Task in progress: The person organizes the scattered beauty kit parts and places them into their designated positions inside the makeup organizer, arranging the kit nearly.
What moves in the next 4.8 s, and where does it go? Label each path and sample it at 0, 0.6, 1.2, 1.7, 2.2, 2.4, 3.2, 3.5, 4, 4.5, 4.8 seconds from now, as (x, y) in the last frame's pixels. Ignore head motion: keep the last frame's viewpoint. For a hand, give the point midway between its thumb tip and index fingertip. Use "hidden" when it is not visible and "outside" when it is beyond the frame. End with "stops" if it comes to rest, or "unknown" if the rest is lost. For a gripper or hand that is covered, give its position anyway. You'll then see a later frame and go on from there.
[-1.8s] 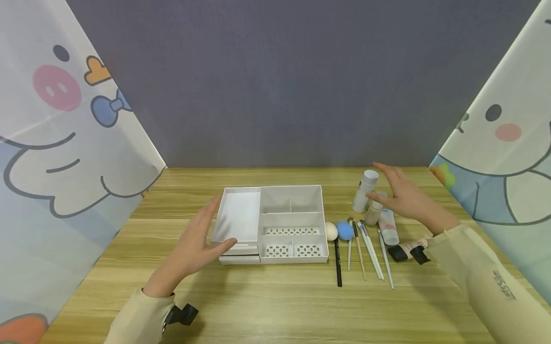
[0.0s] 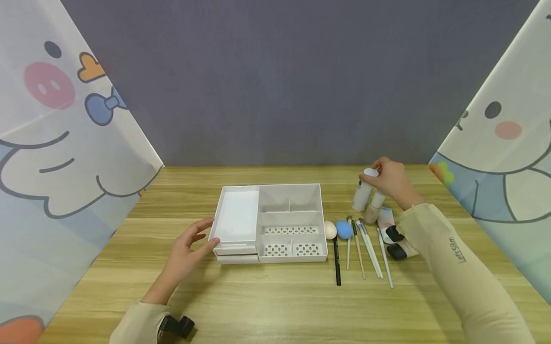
white bottle with black label: (364, 190) (365, 188) (360, 177) (351, 167) (335, 162) (327, 162) (295, 171) (284, 177) (275, 187) (272, 192) (270, 194)
right hand: (371, 174) (373, 171) (367, 157) (359, 144) (343, 136) (334, 137) (299, 148) (288, 155) (276, 168) (270, 179) (267, 184)

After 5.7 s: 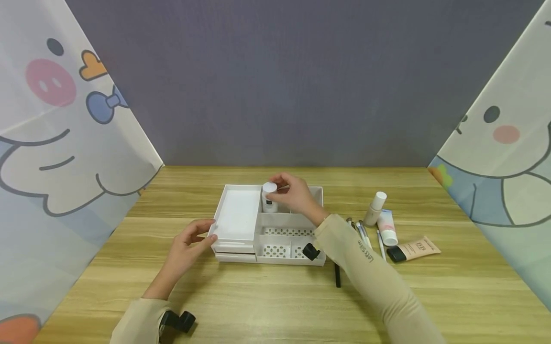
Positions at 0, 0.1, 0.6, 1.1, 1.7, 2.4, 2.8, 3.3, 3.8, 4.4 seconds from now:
right hand: (266, 191) (266, 190) (279, 183) (299, 177) (329, 172) (371, 175) (380, 184) (383, 197) stops

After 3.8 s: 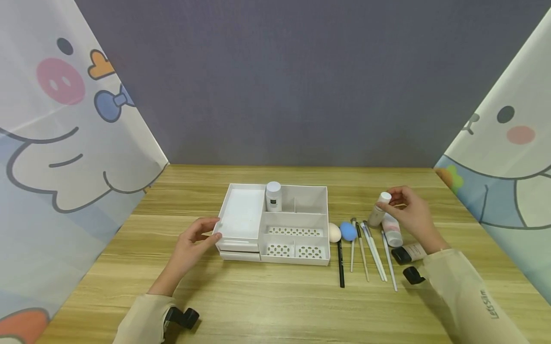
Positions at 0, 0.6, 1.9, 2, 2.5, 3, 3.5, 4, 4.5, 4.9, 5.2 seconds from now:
small beige bottle with white cap: (379, 210) (379, 209) (361, 186) (358, 184) (345, 180) (330, 182) (312, 186) (301, 189) (295, 193) (292, 199) (292, 199)
right hand: (389, 202) (389, 200) (371, 172) (369, 170) (355, 164) (336, 166) (314, 172) (301, 175) (293, 182) (290, 192) (289, 196)

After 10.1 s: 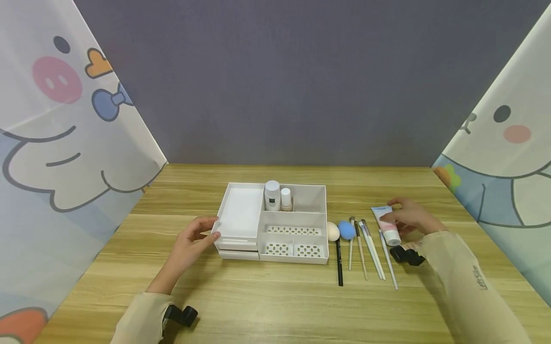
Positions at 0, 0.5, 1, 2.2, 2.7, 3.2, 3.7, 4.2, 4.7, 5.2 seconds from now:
white, blue and pink tube: (387, 225) (386, 223) (387, 219) (369, 202) (361, 197) (354, 189) (345, 185) (333, 186) (319, 190) (313, 190)
right hand: (390, 215) (388, 213) (389, 207) (377, 190) (370, 185) (366, 179) (359, 177) (345, 179) (328, 184) (320, 185)

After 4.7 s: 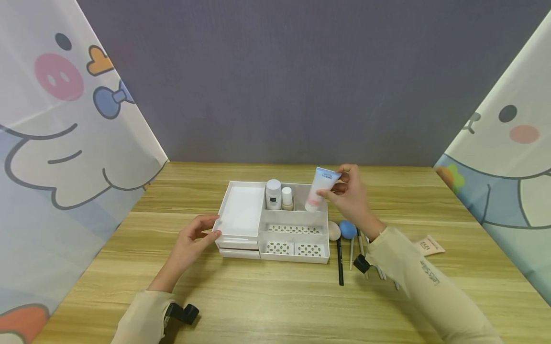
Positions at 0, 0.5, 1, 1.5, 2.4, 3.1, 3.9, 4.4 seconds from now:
white, blue and pink tube: (320, 189) (314, 190) (306, 193) (302, 197) stops
right hand: (329, 184) (321, 184) (312, 190) (305, 195) (308, 198) (313, 191) (350, 187) (381, 191)

